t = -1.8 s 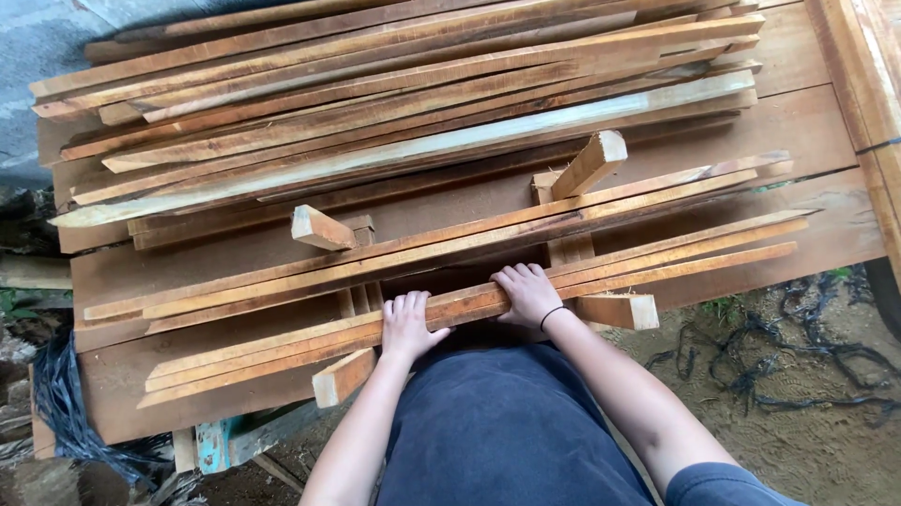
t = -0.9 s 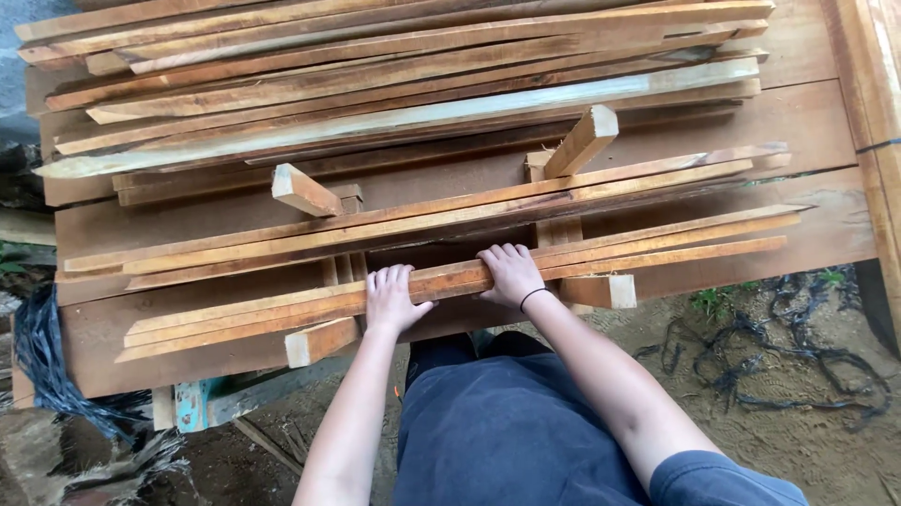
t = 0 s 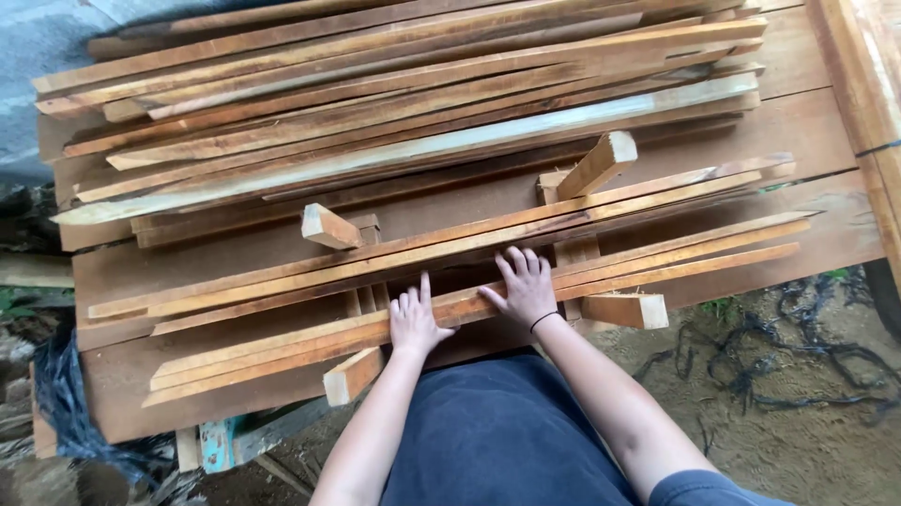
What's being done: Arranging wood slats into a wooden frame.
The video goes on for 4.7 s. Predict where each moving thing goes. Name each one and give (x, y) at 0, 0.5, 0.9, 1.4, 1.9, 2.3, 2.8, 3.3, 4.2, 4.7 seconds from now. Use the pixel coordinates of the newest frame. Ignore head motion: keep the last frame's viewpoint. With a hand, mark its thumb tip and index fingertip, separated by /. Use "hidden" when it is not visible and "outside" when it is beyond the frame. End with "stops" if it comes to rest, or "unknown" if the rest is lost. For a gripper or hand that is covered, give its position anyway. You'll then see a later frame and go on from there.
thin dark-edged wood slat: (462, 259) (463, 269) (466, 283) (463, 280) (462, 292) (460, 290) (463, 292) (463, 292) (469, 285) (469, 285)
pale wood slat with dark knot: (455, 246) (455, 246) (455, 246) (455, 246) (455, 246) (455, 246) (455, 246) (455, 246) (455, 246) (465, 261)
left hand: (451, 334)/(423, 273) (457, 318)/(418, 280) (436, 296)/(415, 283) (429, 287)/(412, 286) (431, 287)/(418, 299) (433, 292)/(415, 290) (432, 289)/(418, 300) (430, 287)/(420, 302) (441, 282)/(435, 267) (426, 284)/(420, 270)
right hand: (482, 291)/(496, 254) (493, 281)/(505, 257) (496, 275)/(513, 262) (490, 273)/(504, 264) (488, 275)/(510, 278) (493, 279)/(505, 267) (494, 277)/(514, 276) (494, 281)/(511, 279) (501, 263)/(505, 240) (506, 260)/(506, 244)

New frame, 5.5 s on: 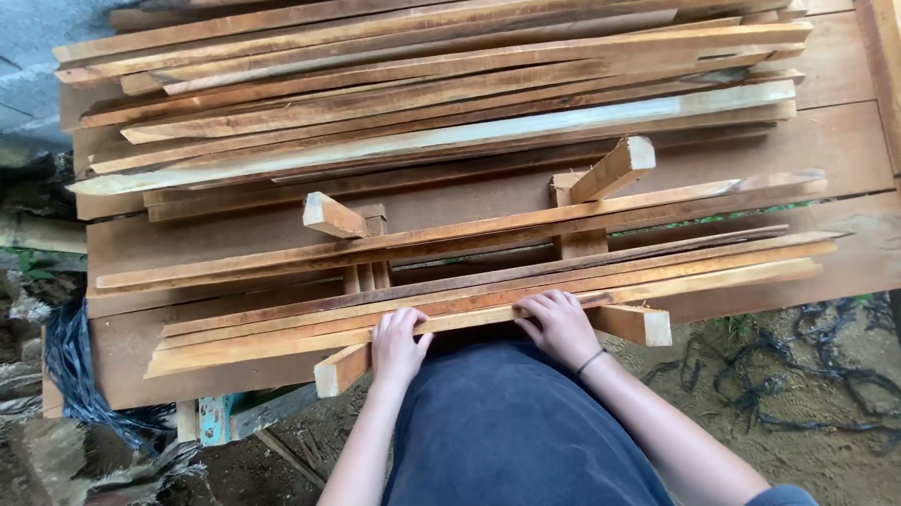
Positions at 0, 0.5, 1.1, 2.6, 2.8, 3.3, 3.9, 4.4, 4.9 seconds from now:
long pointed brown wood slat: (465, 246) (465, 246) (465, 246) (465, 246) (465, 246) (463, 261) (461, 266) stops
left hand: (430, 338)/(425, 324) (424, 339)/(425, 323) (429, 341)/(428, 318) (441, 279)/(427, 260) (443, 287)/(421, 255) (441, 288)/(420, 263) (441, 287)/(417, 268) (437, 280)/(422, 275) (444, 283)/(423, 265)
right hand: (519, 321)/(519, 306) (529, 322)/(525, 305) (527, 327)/(525, 299) (500, 271)/(509, 254) (496, 272)/(509, 240) (497, 272)/(511, 250) stops

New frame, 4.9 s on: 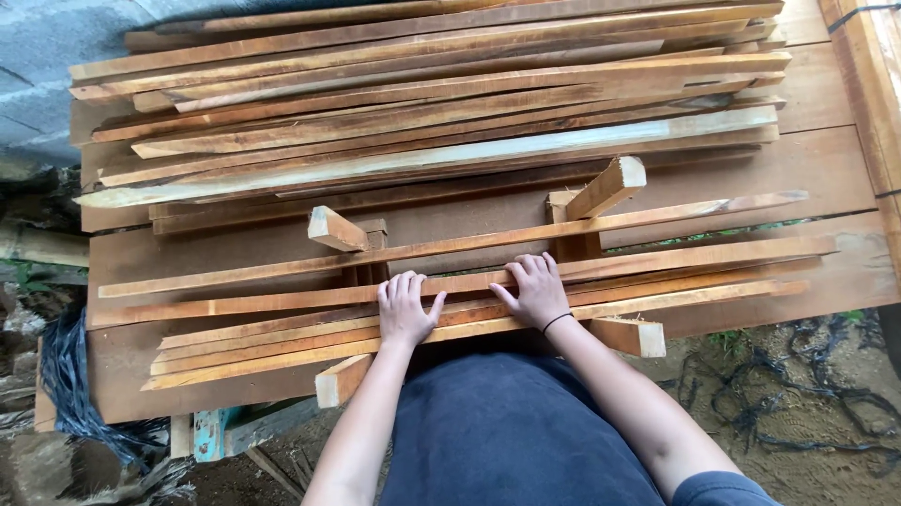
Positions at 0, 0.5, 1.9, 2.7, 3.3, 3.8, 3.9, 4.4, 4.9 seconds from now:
long pointed brown wood slat: (465, 284) (465, 298) (472, 305) (473, 315) stops
left hand: (443, 296)/(423, 277) (434, 294)/(427, 294) (435, 307)/(433, 308) (440, 312)/(431, 318) (443, 345)/(435, 311) (439, 299)/(433, 296) (429, 280)/(426, 279) (445, 291)/(414, 245) (444, 290)/(419, 259)
right hand: (492, 288)/(506, 267) (500, 282)/(515, 286) (489, 311)/(499, 297) (487, 315)/(502, 303) (499, 333)/(496, 300) (490, 309)/(494, 304) (488, 288)/(496, 293) (485, 275)/(501, 233) (488, 273)/(498, 248)

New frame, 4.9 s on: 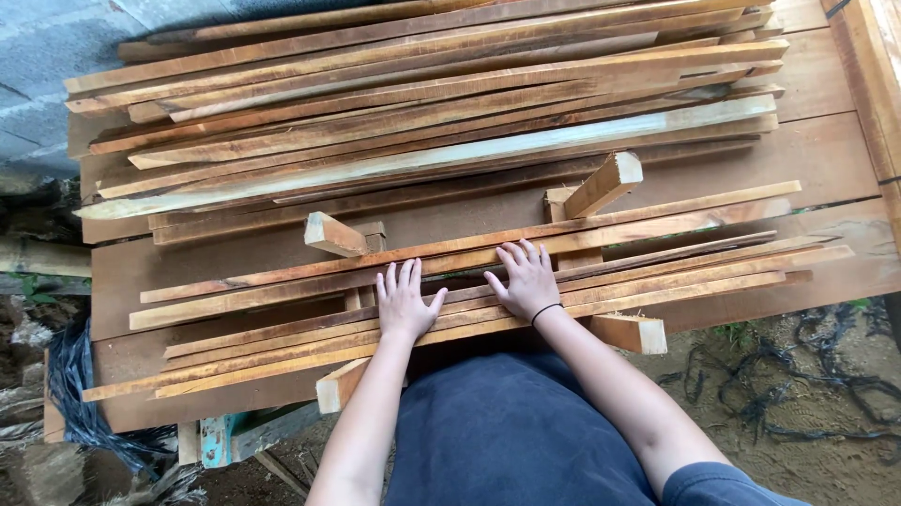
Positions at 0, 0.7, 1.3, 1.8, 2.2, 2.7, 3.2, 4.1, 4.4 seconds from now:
wood slat with gray-stained tip: (459, 261) (462, 284) (468, 281) (466, 299) (466, 302) stops
left hand: (444, 294)/(418, 263) (442, 290)/(422, 276) (439, 288)/(422, 273) (430, 287)/(420, 305) (429, 292)/(423, 301) (435, 296)/(431, 297) (428, 285)/(422, 305) (421, 274)/(417, 297) (430, 277)/(422, 258)
right hand: (488, 276)/(497, 250) (482, 280)/(500, 268) (484, 282)/(500, 266) (489, 279)/(508, 287) (489, 283)/(501, 282) (488, 290)/(496, 285) (493, 282)/(505, 288) (483, 266)/(500, 274) (476, 274)/(482, 239)

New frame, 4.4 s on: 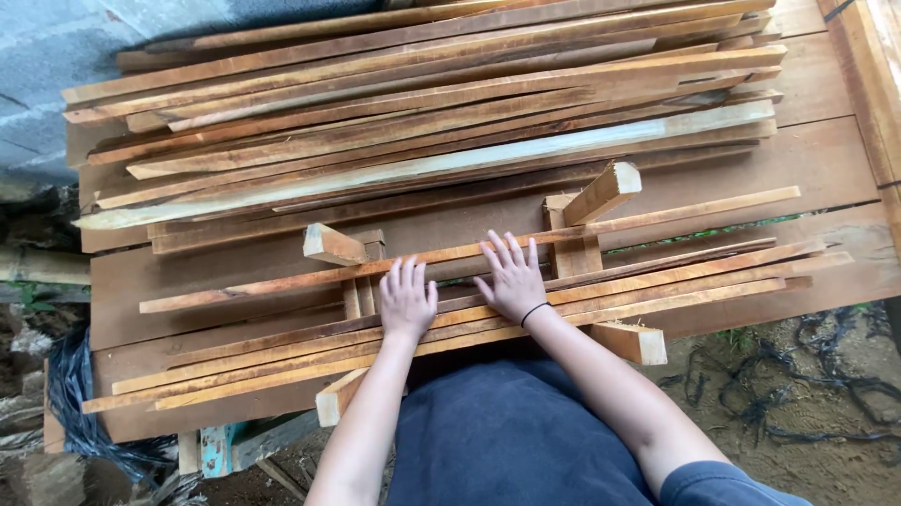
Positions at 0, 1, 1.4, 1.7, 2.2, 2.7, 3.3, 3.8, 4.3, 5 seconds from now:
reddish-orange wood slat: (470, 250) (473, 284) (474, 286) (476, 281) (482, 295) (481, 303) stops
left hand: (431, 283)/(423, 265) (435, 285)/(418, 294) (434, 281)/(423, 295) (424, 281)/(417, 288) (427, 292)/(426, 299) (433, 303)/(432, 303) (428, 301)/(425, 297) (430, 302)/(429, 299) (432, 303)/(426, 304) (459, 343)/(428, 301)
right hand: (477, 280)/(484, 245) (472, 283)/(496, 276) (469, 279)/(493, 279) (478, 278)/(494, 272) (490, 288)/(494, 283) (486, 292)/(494, 290) (481, 296)/(493, 285) (482, 299)/(488, 290) (478, 305)/(484, 286) (476, 339)/(482, 284)

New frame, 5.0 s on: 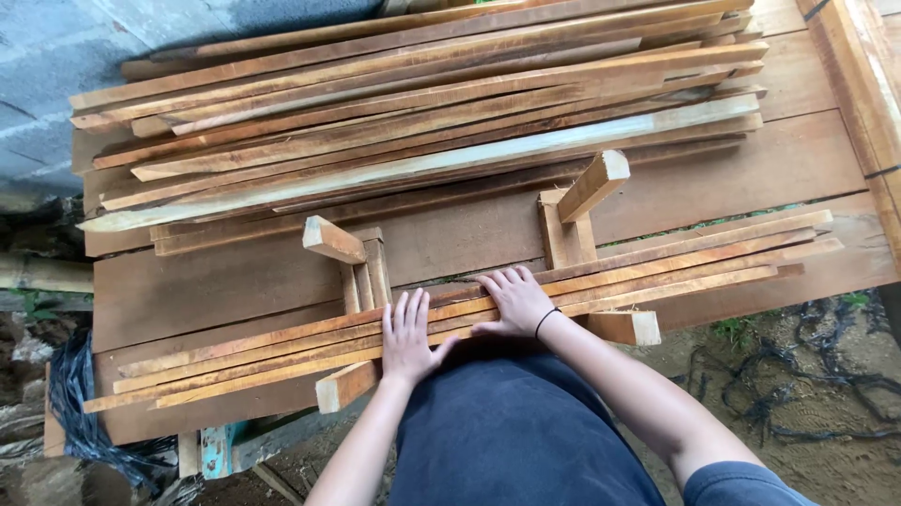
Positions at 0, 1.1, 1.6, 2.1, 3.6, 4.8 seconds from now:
pale wood slat with dark knot: (467, 332) (459, 276) (463, 287) (466, 309) (474, 325) (469, 310)
long pointed brown wood slat: (463, 322) (452, 267) stops
wood slat with gray-stained tip: (463, 309) (456, 253) stops
reddish-orange wood slat: (473, 294) (464, 242) (468, 239) (463, 240) hidden hidden
tan wood slat: hidden hidden hidden (470, 290) (472, 245) (469, 241)
left hand: (457, 336)/(426, 295) (418, 292)/(425, 240) (422, 310)/(415, 254) (433, 334)/(427, 304) (432, 263)/(421, 244) (435, 332)/(427, 314)
right hand: (474, 331)/(480, 278) (512, 270)/(484, 229) (498, 296)/(488, 241) (492, 325)/(492, 289) (503, 254)/(505, 234) (511, 313)/(516, 294)

